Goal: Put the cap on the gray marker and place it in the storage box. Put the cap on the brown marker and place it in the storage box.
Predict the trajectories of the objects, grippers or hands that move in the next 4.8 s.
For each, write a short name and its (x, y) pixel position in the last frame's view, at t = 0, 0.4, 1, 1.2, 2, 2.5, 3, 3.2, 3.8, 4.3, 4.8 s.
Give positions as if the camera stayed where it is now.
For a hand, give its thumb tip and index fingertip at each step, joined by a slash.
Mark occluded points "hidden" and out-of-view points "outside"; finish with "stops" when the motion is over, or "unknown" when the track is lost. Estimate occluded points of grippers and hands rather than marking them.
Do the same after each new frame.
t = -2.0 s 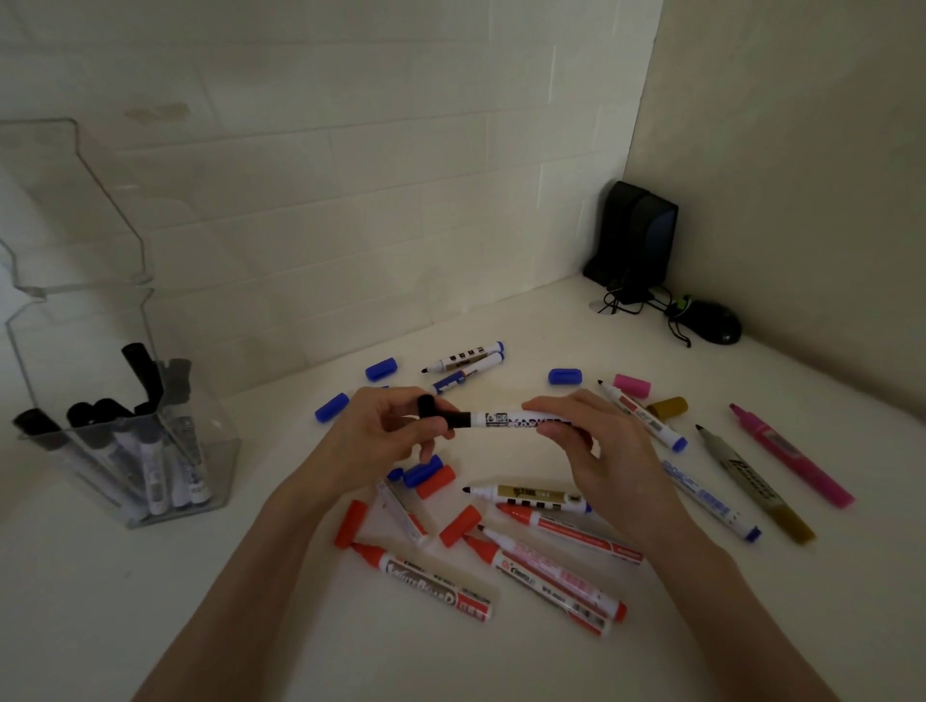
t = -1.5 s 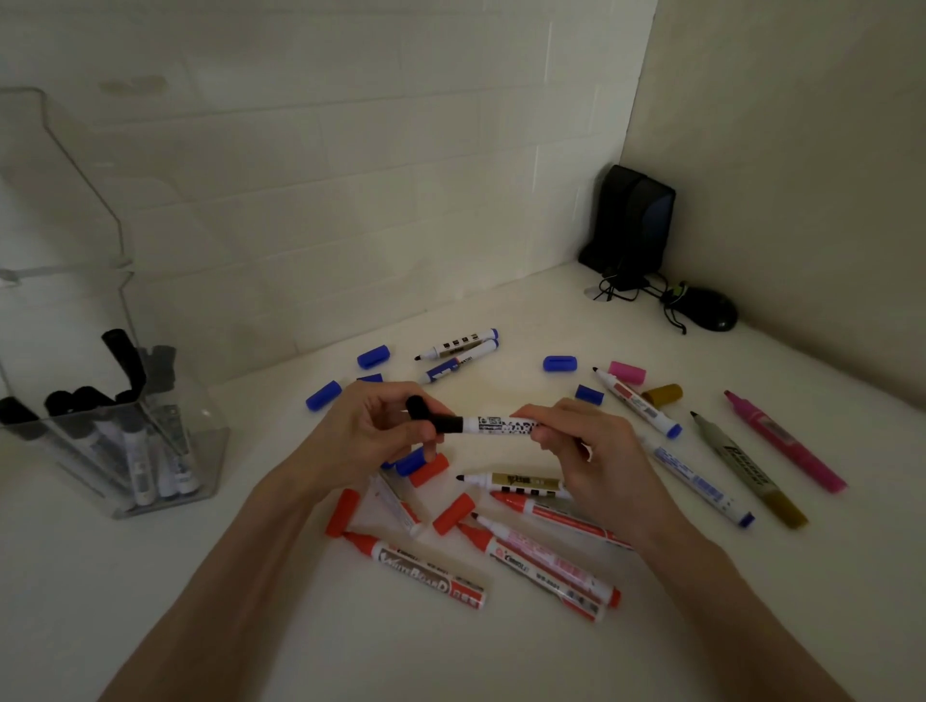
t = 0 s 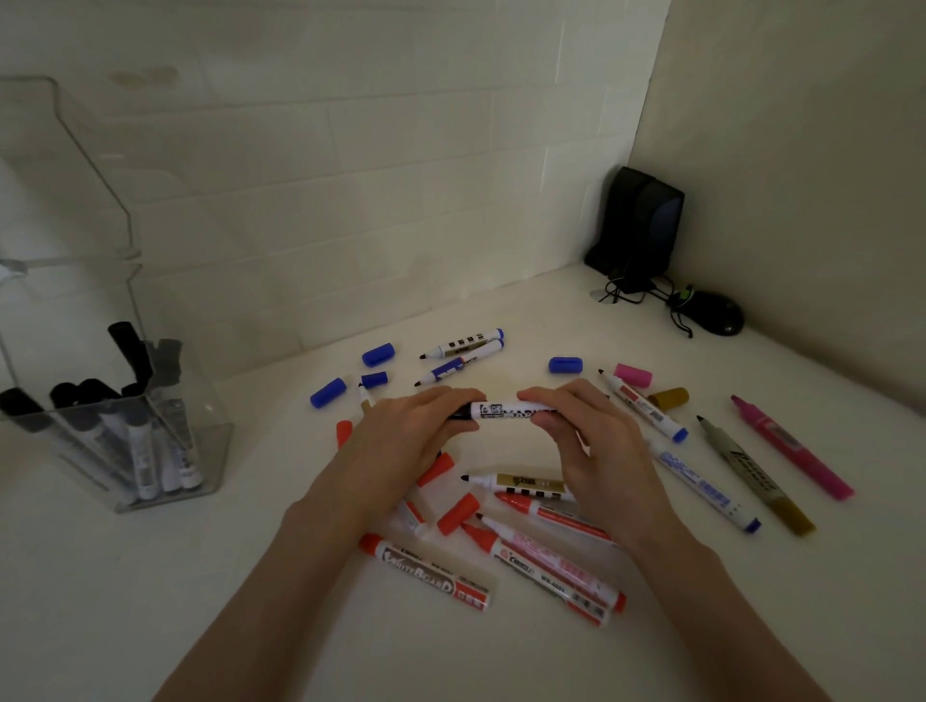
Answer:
white marker with black print: (514, 411) (514, 415) (501, 399) (435, 367) (80, 416) hidden hidden hidden hidden hidden hidden
black marker cap: (462, 412) (465, 416) (452, 385) (383, 324) (58, 358) hidden hidden hidden hidden hidden hidden
brown marker: (755, 475) (755, 475) (755, 475) (755, 475) (755, 475) (755, 475) (755, 475) (755, 475) (755, 467) (789, 437) (815, 410)
brown marker cap: (668, 398) (668, 398) (668, 398) (668, 398) (668, 398) (668, 398) (668, 398) (668, 398) (668, 398) (665, 388) (660, 376)
left hand: (472, 421)/(487, 387) (468, 430)/(495, 388) (455, 390)/(462, 387) (381, 328)/(394, 327) (33, 346)/(21, 343) (109, 338)/(111, 301) (409, 400)/(426, 380) (389, 403)/(417, 384) (390, 413)/(417, 393) (690, 383)/(667, 371) (665, 391)/(659, 372)
right hand: (540, 412)/(523, 389) (541, 417)/(520, 396) (526, 412)/(509, 392) (508, 414)/(499, 366) (519, 394)/(514, 375) (623, 395)/(612, 374) (702, 409)/(690, 390) (715, 437)/(712, 433) (737, 456)/(747, 456) (751, 439)/(760, 431) (782, 422)/(779, 400)

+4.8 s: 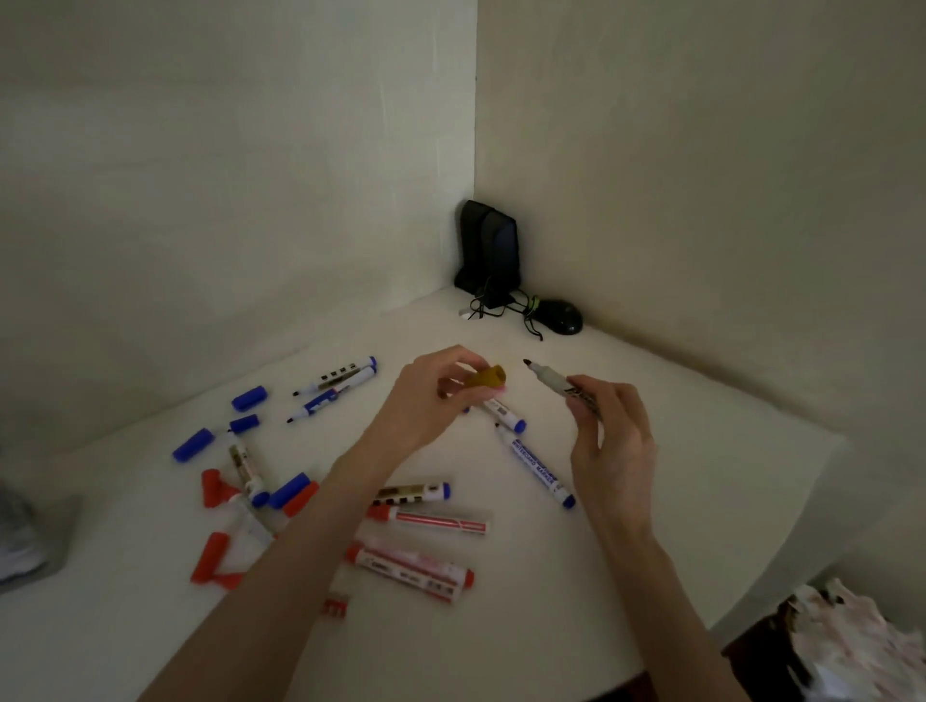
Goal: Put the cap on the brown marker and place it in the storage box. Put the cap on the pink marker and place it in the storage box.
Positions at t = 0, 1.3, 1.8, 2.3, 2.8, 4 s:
brown marker: (564, 386) (265, 454) outside outside outside outside
brown marker cap: (488, 378) (237, 440) outside outside outside outside
pink marker: (571, 405) (571, 405) (571, 405) (571, 405) (576, 404) (445, 390)
pink marker cap: (488, 380) (488, 380) (488, 380) (488, 380) (488, 380) (389, 389)
left hand: (494, 390)/(489, 374) (255, 440)/(255, 432) outside outside (204, 415)/(232, 383) (382, 392)/(386, 380)
right hand: (580, 400)/(579, 383) (299, 452)/(293, 409) (187, 478)/(213, 426) (234, 458)/(246, 420) (597, 420)/(601, 388) (493, 398)/(480, 375)

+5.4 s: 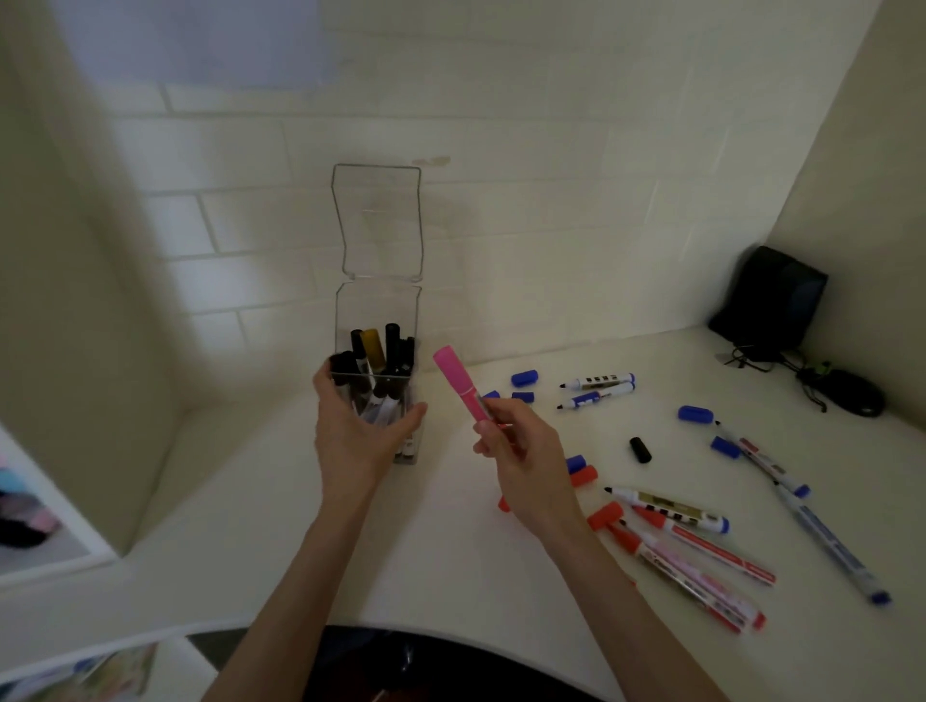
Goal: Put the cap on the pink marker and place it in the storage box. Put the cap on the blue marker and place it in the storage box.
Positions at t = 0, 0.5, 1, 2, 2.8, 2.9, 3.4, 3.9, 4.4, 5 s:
brown marker: (379, 376) (481, 390) (481, 389) (483, 387) (483, 387) (483, 387) (483, 387) hidden hidden hidden
brown marker cap: (372, 346) (475, 359) (491, 352) stops
pink marker: (476, 407) (549, 386) (559, 390) (486, 363) (494, 363) stops
pink marker cap: (451, 368) (521, 348) (519, 352) (479, 327) (487, 348) stops
clear lidded storage box: (376, 379) (489, 390) (523, 384) stops
blue marker with gold label: (668, 508) (668, 508) (668, 508) (668, 508) (668, 508) (668, 508) (668, 508) (668, 508) (668, 508) (714, 460)
left hand: (430, 405)/(345, 359) (540, 414)/(452, 369) (526, 368)/(506, 334) (480, 326)/(460, 295) (458, 348)/(463, 329) (482, 364)/(499, 339) (591, 451)/(608, 435) (534, 454)/(544, 432) (538, 459)/(563, 452) (574, 447)/(570, 432)
right hand: (483, 421)/(477, 407) (549, 402)/(541, 387) (554, 403)/(546, 384) (593, 438)/(594, 418) (616, 436)/(614, 420) (618, 441)/(616, 422) (644, 427)/(634, 394) (676, 437)/(656, 420) (673, 477)/(678, 472) (712, 473)/(705, 469)

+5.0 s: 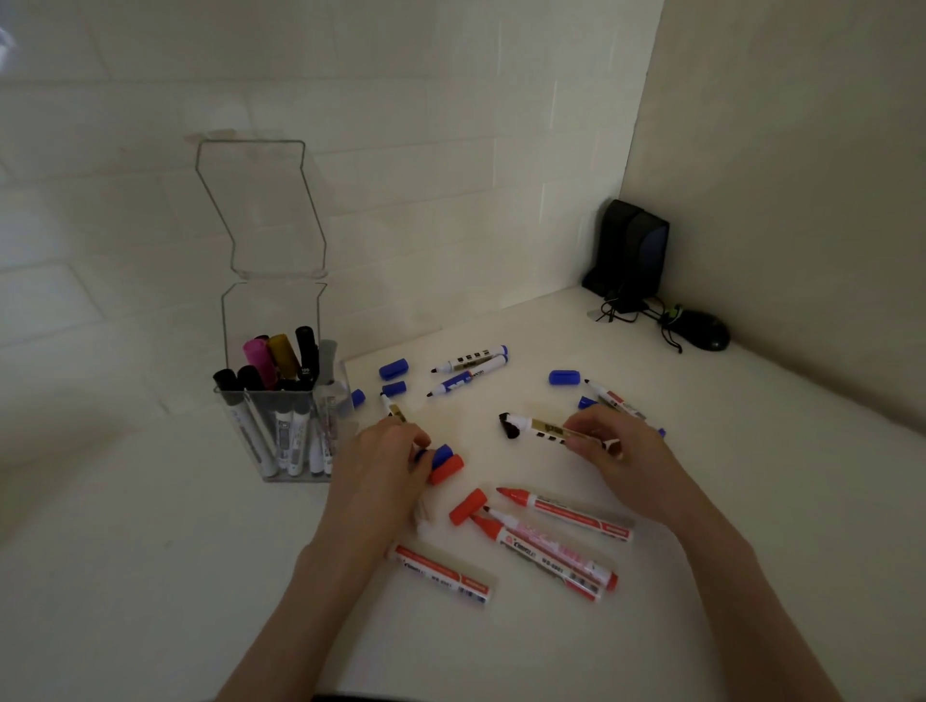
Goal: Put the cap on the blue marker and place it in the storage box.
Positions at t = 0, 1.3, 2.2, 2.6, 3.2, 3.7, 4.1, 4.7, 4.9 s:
blue marker with gold label: (553, 431) (537, 423) (510, 427) (458, 397) (269, 356) (284, 382) (294, 399) hidden hidden
blue marker cap: (440, 456) (475, 435) (468, 429) (417, 363) (261, 322) (276, 348) (286, 367) stops
blue marker with red label: (619, 405) (619, 405) (619, 405) (619, 405) (619, 405) (619, 405) (617, 403) (664, 375) (635, 375)
small blue marker cap: (587, 404) (587, 404) (587, 404) (587, 404) (587, 404) (587, 404) (587, 404) (596, 408) (563, 378)
left hand: (433, 439)/(430, 422) (474, 440)/(481, 414) (470, 431)/(477, 411) (431, 371)/(431, 351) (263, 322)/(251, 304) (284, 363)/(290, 337) (445, 403)/(459, 384) (589, 403)/(590, 395) (561, 386)/(561, 375)
right hand: (570, 438)/(564, 436) (558, 428)/(543, 412) (544, 434)/(526, 410) (480, 439)/(469, 390) (499, 435)/(491, 402) (592, 408)/(585, 384) (644, 414)/(645, 408) (694, 406)/(693, 392) (665, 392)/(659, 376)

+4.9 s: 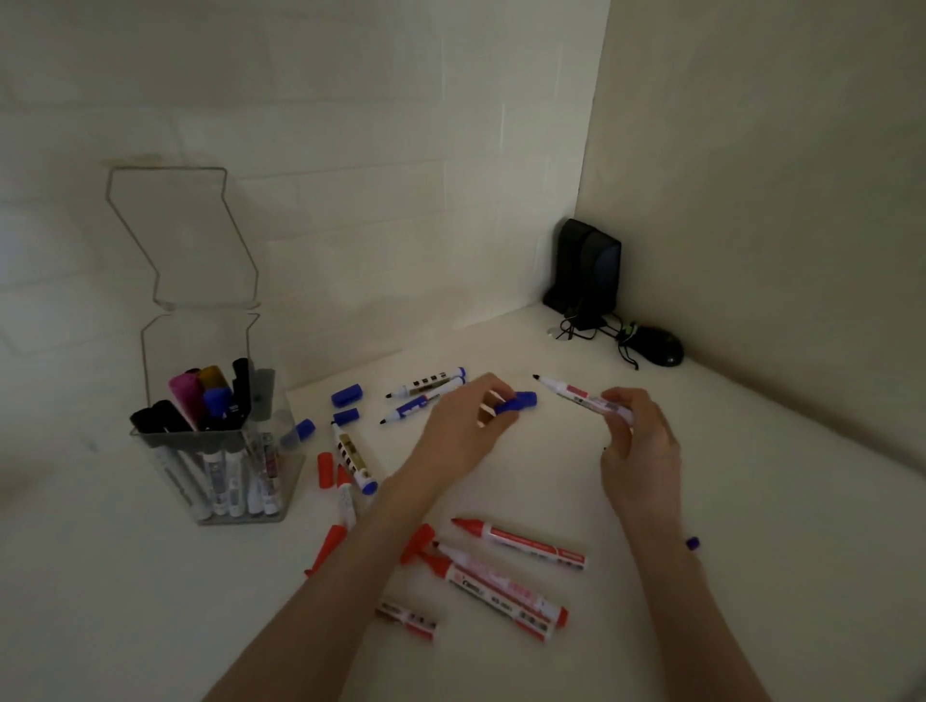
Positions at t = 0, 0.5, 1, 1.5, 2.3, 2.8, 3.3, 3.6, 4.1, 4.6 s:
blue marker with red label: (584, 398) (503, 425) (480, 438) (609, 389) (559, 399) (504, 425) (487, 432) (482, 439) (463, 432) (157, 367)
blue marker cap: (519, 399) (519, 399) (519, 399) (519, 399) (487, 387) (447, 413) (427, 428) (431, 435) (411, 422) (94, 317)
small blue marker cap: (515, 402) (438, 424) (419, 433) (519, 449) stops
left hand: (514, 410)/(515, 399) (445, 430)/(452, 413) (425, 441)/(436, 424) (528, 450)/(528, 438) (487, 394)/(487, 383) (446, 418)/(454, 403) (422, 434)/(432, 413) (426, 441)/(435, 417) (416, 429)/(422, 414) (106, 328)/(54, 290)
right hand: (616, 414)/(610, 397) (542, 425)/(526, 411) (514, 437)/(494, 423) (644, 415)/(632, 391) (596, 420)/(584, 396) (546, 434)/(527, 416) (529, 432)/(508, 419) (524, 440)/(498, 423) (498, 439)/(478, 415) (462, 435)/(458, 393)

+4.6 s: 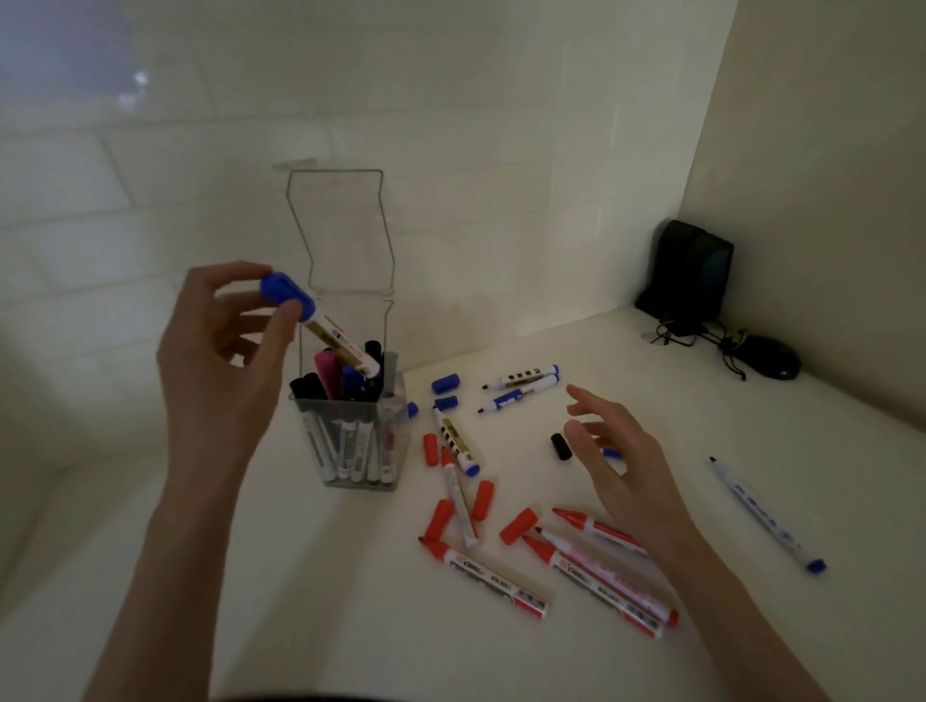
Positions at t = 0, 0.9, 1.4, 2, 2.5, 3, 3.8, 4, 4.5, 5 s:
blue marker with red label: (336, 340) (344, 405) hidden hidden hidden hidden hidden hidden hidden hidden
blue marker cap: (288, 295) (337, 380) stops
small blue marker cap: (612, 453) (612, 453) (612, 453) (620, 451) (496, 416) (491, 423) (496, 438) (500, 446) (473, 462) (477, 466)
slim white marker with blue print: (767, 515) (767, 515) (767, 515) (762, 428) (618, 378) (580, 414) (558, 431) (561, 437) (540, 447) (532, 446)
left hand: (298, 305)/(267, 271) (318, 370)/(309, 356) (450, 417)/(467, 389) (628, 447)/(623, 431) (503, 424)/(509, 408) (495, 431)/(495, 412) (498, 442)/(508, 422) (504, 451)/(514, 434) (483, 373)/(545, 395) (487, 382)/(537, 409)
right hand: (574, 427)/(569, 386) (594, 425)/(585, 399) (728, 450)/(742, 442) (716, 437)/(725, 450) (601, 399)/(599, 389) (595, 414)/(578, 422) (565, 442)/(551, 433) (570, 445)/(555, 439) (543, 456)/(528, 451) (542, 459)/(528, 451)

